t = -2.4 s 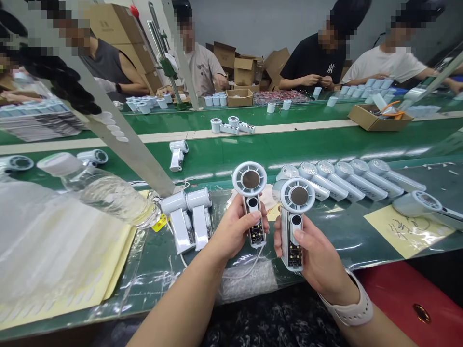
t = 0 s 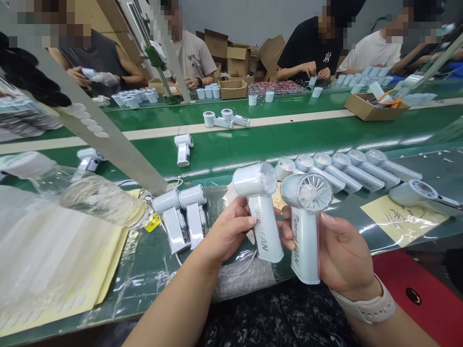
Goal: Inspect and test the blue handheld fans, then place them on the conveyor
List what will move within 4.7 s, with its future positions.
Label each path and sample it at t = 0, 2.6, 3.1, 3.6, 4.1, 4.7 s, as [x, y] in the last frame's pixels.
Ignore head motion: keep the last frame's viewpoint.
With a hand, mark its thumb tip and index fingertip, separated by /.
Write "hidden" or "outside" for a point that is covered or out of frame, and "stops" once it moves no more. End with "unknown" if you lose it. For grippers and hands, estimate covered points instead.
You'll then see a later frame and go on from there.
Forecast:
light blue handheld fan: [262, 208] outside [157, 281] [201, 288] [257, 279] [276, 249]
light blue handheld fan: [306, 222] outside outside outside [342, 247] [297, 233]
left hand: [260, 219]/[265, 199] [238, 330]/[236, 301] [176, 287]/[191, 240] [232, 317]/[214, 276] [243, 253]/[272, 241] [265, 233]/[282, 226]
right hand: [316, 209]/[296, 212] [422, 273]/[389, 243] [402, 267]/[397, 234] [412, 270]/[380, 254] [334, 239]/[322, 233] [299, 250]/[294, 208]

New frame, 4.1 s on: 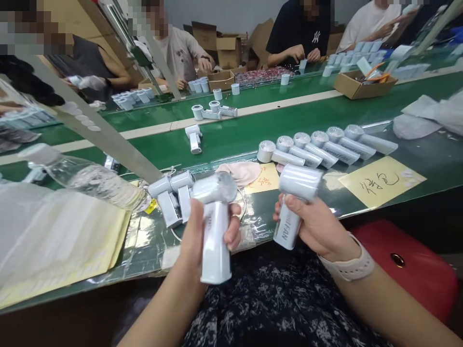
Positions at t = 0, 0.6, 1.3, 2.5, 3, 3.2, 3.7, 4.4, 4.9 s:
light blue handheld fan: [215, 224] [248, 213] [375, 174] hidden hidden hidden hidden hidden hidden
light blue handheld fan: [294, 202] [266, 200] [398, 167] hidden hidden hidden hidden hidden hidden
light blue handheld fan: [184, 193] [184, 193] [184, 190] [153, 162] [155, 170] [151, 168] [125, 160] [101, 170] [81, 173]
light blue handheld fan: [194, 138] [194, 138] [194, 138] [170, 129] [93, 148] [110, 151] [91, 143] outside [23, 145]
white charging cable: [244, 204] [244, 204] [244, 204] [244, 204] [244, 204] [205, 238] [223, 246] [198, 255] [210, 251]
left hand: [200, 202]/[234, 200] [234, 198]/[256, 197] [188, 178]/[179, 174] [178, 155]/[185, 162] [166, 165]/[186, 163] [156, 165]/[183, 159] [139, 160]/[180, 161] [130, 174]/[180, 176] [114, 177]/[175, 179]
right hand: [284, 195]/[283, 195] [262, 210]/[268, 182] [385, 181]/[389, 160] [205, 161]/[206, 154] [201, 165]/[197, 167] [217, 189]/[221, 198] [226, 205]/[226, 205] [198, 201]/[208, 217] [210, 198]/[219, 215]

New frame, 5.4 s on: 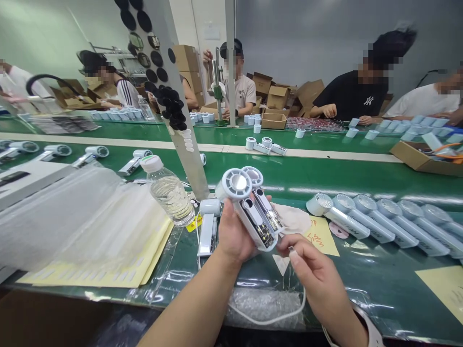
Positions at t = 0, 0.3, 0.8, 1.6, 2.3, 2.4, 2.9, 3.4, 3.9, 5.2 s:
light blue handheld fan: [247, 207] [291, 230] [280, 214] [283, 213] [282, 213] [281, 212] [282, 217] [298, 231] [292, 232] [304, 234]
light blue handheld fan: [263, 198] [312, 205] [334, 235] [325, 235] [322, 242] [322, 242] [328, 237] [335, 243] [344, 255] [344, 253]
white charging cable: [279, 319] [263, 304] stops
left hand: [232, 197]/[257, 204] [291, 237]/[292, 228] [293, 238]/[287, 212] [294, 235]/[289, 211] [294, 222]/[284, 213] [293, 222]/[285, 213] [295, 225]/[282, 214] [290, 230]/[291, 217] [303, 255]/[300, 243] [299, 230]/[304, 214]
right hand: [288, 244]/[287, 262] [301, 243]/[293, 223] [329, 249]/[315, 239] [319, 247]/[308, 232] [319, 246]/[307, 236] [320, 246]/[307, 237] [327, 238]/[314, 234] [343, 234]/[321, 228] [350, 241]/[327, 245] [351, 233]/[336, 218]

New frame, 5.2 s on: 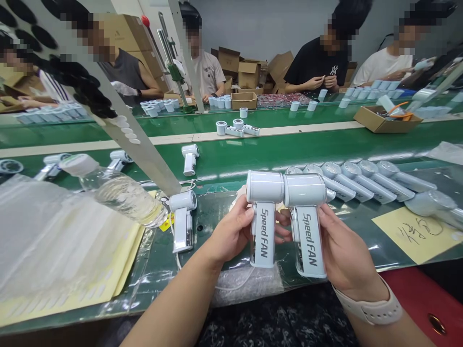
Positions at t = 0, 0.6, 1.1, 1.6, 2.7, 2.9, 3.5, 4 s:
light blue handheld fan: [264, 214] [269, 247] [241, 241] [193, 231] [400, 211] [414, 210] [439, 215] [439, 215]
light blue handheld fan: [307, 222] [317, 246] [344, 232] [371, 217] [423, 203] [428, 201] outside outside
left hand: [260, 210]/[269, 194] [272, 232]/[281, 223] unknown
right hand: [312, 203]/[301, 190] [291, 255]/[297, 213] unknown

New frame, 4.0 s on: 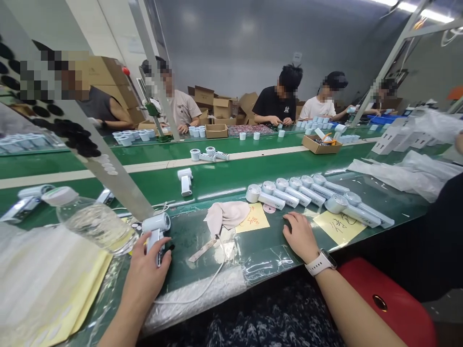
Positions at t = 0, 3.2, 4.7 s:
light blue handheld fan: [156, 234] [158, 230] [181, 210]
light blue handheld fan: [185, 180] [185, 180] [195, 204]
white charging cable: [203, 291] [203, 291] [241, 278]
left hand: [166, 247]/[170, 241] [157, 238]/[144, 231] [179, 201]/[194, 204]
right hand: [287, 224]/[283, 217] [285, 226]/[279, 224] [246, 219]/[250, 223]

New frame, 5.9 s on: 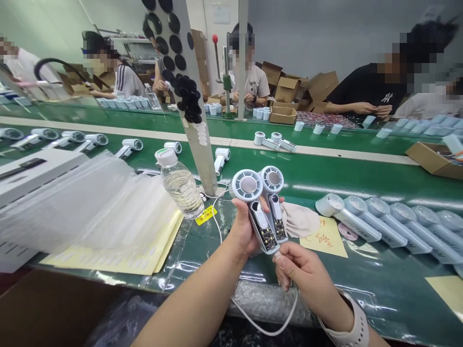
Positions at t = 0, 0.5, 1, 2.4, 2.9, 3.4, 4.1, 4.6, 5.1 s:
light blue handheld fan: [255, 209] [258, 209] [248, 205] [263, 197] [269, 196] [272, 198] stops
light blue handheld fan: [275, 200] [274, 200] [268, 199] [305, 207] [302, 211] [301, 210] [301, 215] [299, 212] [299, 211]
white charging cable: [279, 332] [277, 338] [281, 339] [288, 294] stops
left hand: [235, 201]/[267, 215] [238, 201]/[268, 213] [228, 195]/[260, 210] [260, 186]/[272, 198] [288, 212]/[279, 200] [288, 211]/[279, 199] [284, 211]/[277, 203] [283, 209]/[275, 199] [282, 209]/[272, 201]
right hand: [274, 255]/[279, 271] [277, 246]/[275, 262] [281, 257]/[281, 273] [297, 217]/[294, 206] [299, 217]/[292, 208] [298, 215]/[291, 211] [298, 216]/[293, 214] [299, 214]/[292, 212] [297, 212]/[294, 211]

